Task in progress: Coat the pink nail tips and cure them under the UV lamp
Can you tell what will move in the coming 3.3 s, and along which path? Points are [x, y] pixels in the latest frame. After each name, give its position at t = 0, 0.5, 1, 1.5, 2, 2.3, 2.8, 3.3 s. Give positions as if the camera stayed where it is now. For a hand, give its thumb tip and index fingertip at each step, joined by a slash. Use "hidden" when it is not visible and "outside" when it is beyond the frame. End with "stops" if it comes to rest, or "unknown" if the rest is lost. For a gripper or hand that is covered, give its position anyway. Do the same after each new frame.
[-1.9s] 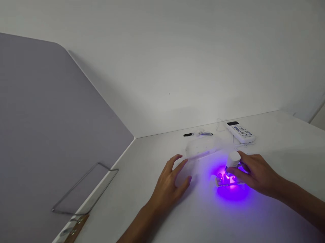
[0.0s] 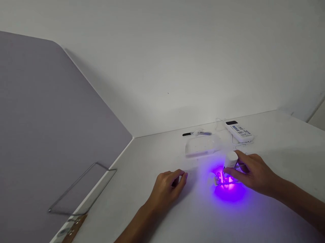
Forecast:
small white UV lamp: [231, 161] [231, 161] [230, 156] [230, 157] [230, 160] [234, 158] [236, 155] [238, 157]
right hand: [225, 169]/[239, 172] [223, 167]/[237, 170] [223, 162]/[237, 166] [223, 164]/[238, 167] [224, 169]/[242, 169] [230, 167]/[240, 167] [231, 163]/[238, 164] [229, 163]/[235, 163]

